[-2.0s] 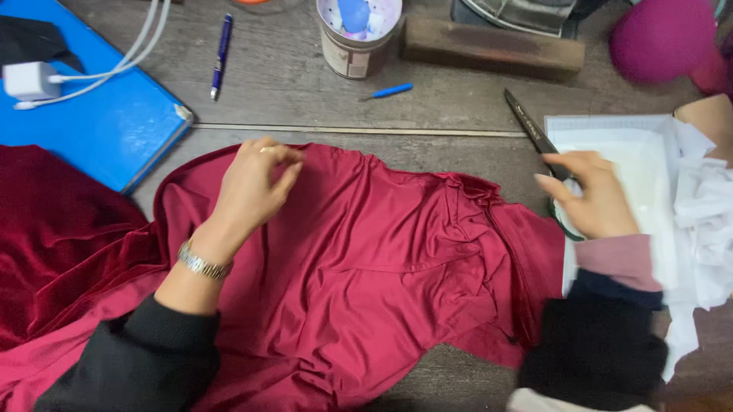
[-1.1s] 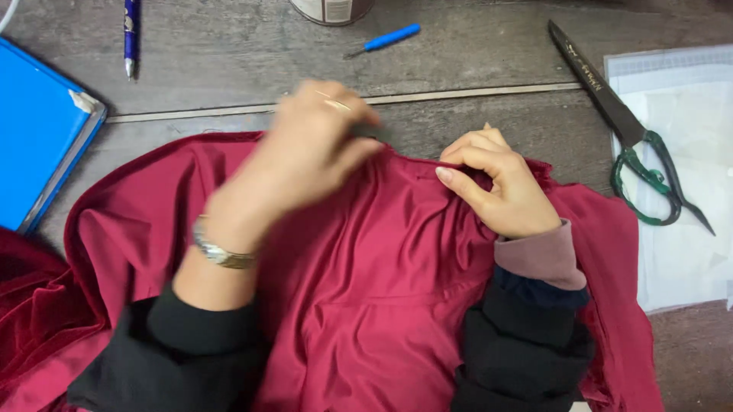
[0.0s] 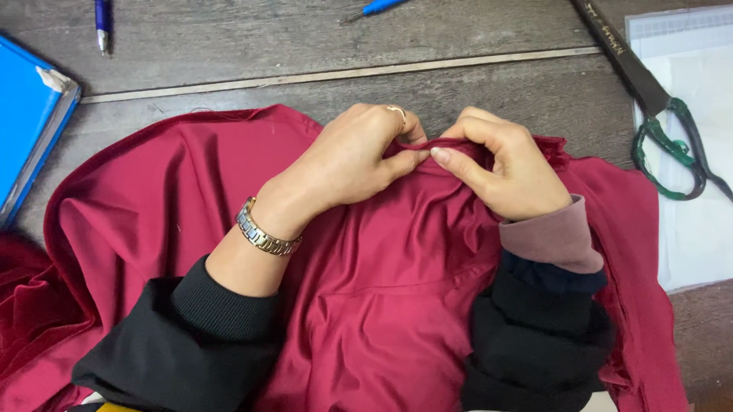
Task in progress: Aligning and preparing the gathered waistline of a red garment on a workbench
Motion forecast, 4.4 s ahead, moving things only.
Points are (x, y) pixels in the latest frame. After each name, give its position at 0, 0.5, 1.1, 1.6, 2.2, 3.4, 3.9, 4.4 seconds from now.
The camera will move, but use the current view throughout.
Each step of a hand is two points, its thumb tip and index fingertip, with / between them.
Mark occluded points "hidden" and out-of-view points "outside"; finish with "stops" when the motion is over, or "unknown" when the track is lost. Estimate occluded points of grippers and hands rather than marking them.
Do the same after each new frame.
left hand: (423, 154)/(416, 152) (388, 143)/(370, 143) (398, 136)/(390, 147) (398, 162)/(392, 160) (362, 154)/(368, 130) (385, 146)/(386, 148) (344, 142)/(361, 145) (380, 145)/(382, 143)
right hand: (435, 153)/(434, 155) (437, 136)/(452, 161) (435, 141)/(439, 157) (427, 154)/(427, 155) (437, 143)/(445, 163) (436, 145)/(439, 159) (440, 145)/(445, 160) (440, 147)/(446, 161)

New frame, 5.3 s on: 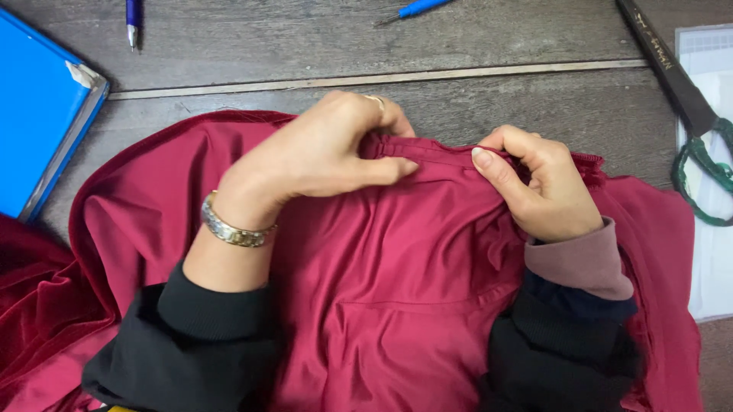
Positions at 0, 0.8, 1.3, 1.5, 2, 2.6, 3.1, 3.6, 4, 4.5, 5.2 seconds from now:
red satin and velvet garment: (355, 278) (351, 277) (352, 278) (353, 277) (353, 275) (346, 272) stops
left hand: (412, 168)/(409, 157) (353, 149)/(338, 152) (406, 161)/(407, 132) (418, 158)/(421, 147) (379, 145)/(382, 146) (361, 141)/(375, 139) (377, 145)/(363, 151) (317, 136)/(321, 144) (319, 132)/(326, 117) (386, 140)/(390, 140) (337, 132)/(348, 130)

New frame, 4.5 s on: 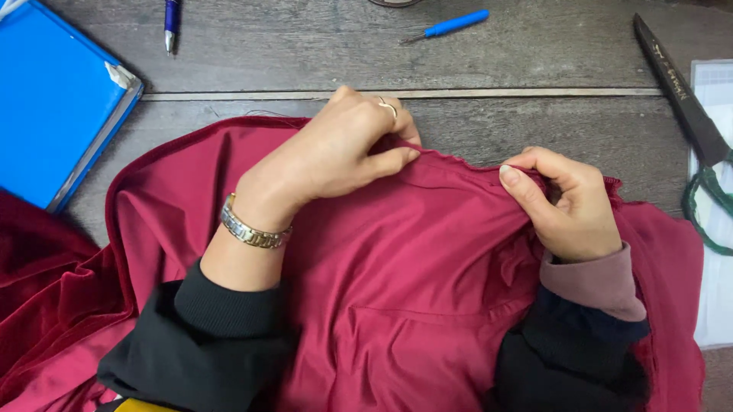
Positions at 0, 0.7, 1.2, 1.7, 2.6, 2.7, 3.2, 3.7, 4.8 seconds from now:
left hand: (407, 152)/(410, 152) (359, 142)/(370, 140) (368, 115)/(365, 119) (402, 160)/(397, 156) (324, 142)/(321, 146) (314, 140)/(317, 146) (312, 123)/(338, 99) (365, 142)/(371, 142) (311, 106)/(327, 99)

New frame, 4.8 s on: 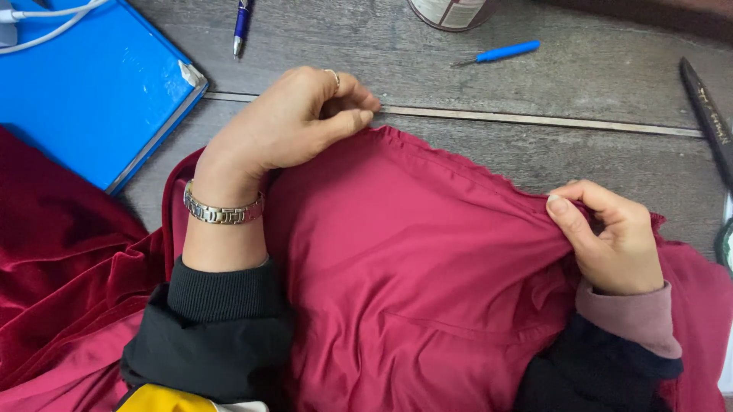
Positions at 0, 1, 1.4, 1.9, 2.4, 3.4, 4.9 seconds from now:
left hand: (365, 118)/(379, 112) (341, 113)/(362, 119) (360, 142)/(378, 128) (399, 165)/(395, 160) (369, 147)/(357, 149) (387, 147)/(396, 153) (358, 146)/(345, 149)
right hand: (553, 201)/(548, 207) (550, 201)/(546, 208) (550, 200)/(544, 207) (533, 215)/(539, 210) (537, 209)/(541, 213) (545, 203)/(549, 216) (550, 201)/(554, 215)

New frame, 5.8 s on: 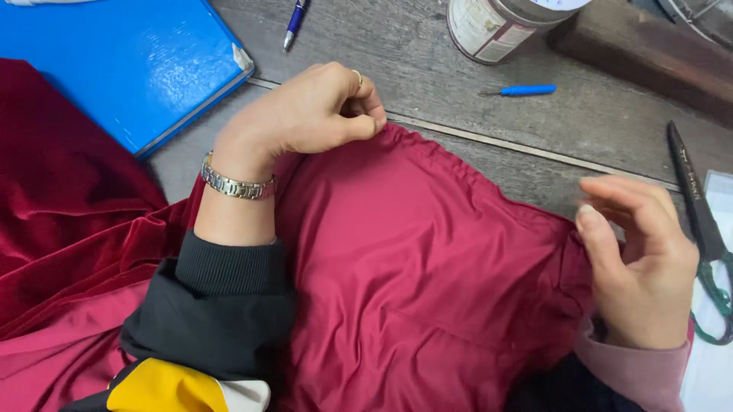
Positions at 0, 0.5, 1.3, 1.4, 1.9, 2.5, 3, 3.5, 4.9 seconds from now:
red satin and velvet garment: (384, 280) (372, 271) (368, 265) stops
left hand: (364, 129)/(374, 135) (387, 144)/(370, 141) (338, 113)/(355, 109) (344, 114)/(361, 119) (372, 132)/(372, 109) (374, 121)/(364, 134) (353, 114)/(350, 123) (360, 125)/(365, 132) (389, 146)/(380, 130)
right hand: (578, 208)/(577, 188) (419, 142)/(408, 112) (406, 139)/(396, 122) (399, 138)/(391, 117) (392, 129)/(383, 125) (388, 132)/(384, 131) (403, 138)/(394, 126) (389, 137)/(387, 143) (388, 137)/(386, 132)

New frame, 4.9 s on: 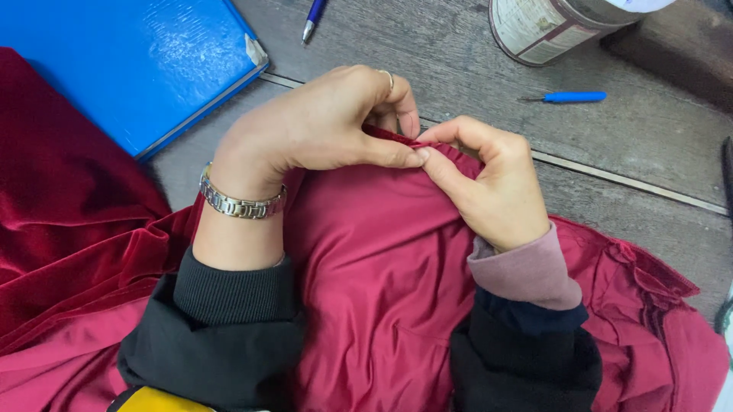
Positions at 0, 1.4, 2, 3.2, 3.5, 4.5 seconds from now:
red satin and velvet garment: (386, 292) (389, 289) (389, 299) (400, 289) (400, 287) (410, 284)
left hand: (422, 164)/(412, 144) (372, 122)/(378, 131) (393, 123)/(372, 137) (381, 126)/(382, 134) (389, 115)/(387, 124) (411, 124)/(400, 140)
right hand: (421, 151)/(417, 145) (483, 170)/(473, 143) (408, 137)/(399, 143) (455, 152)/(451, 162) (471, 158)/(454, 160) (469, 162)/(466, 174)

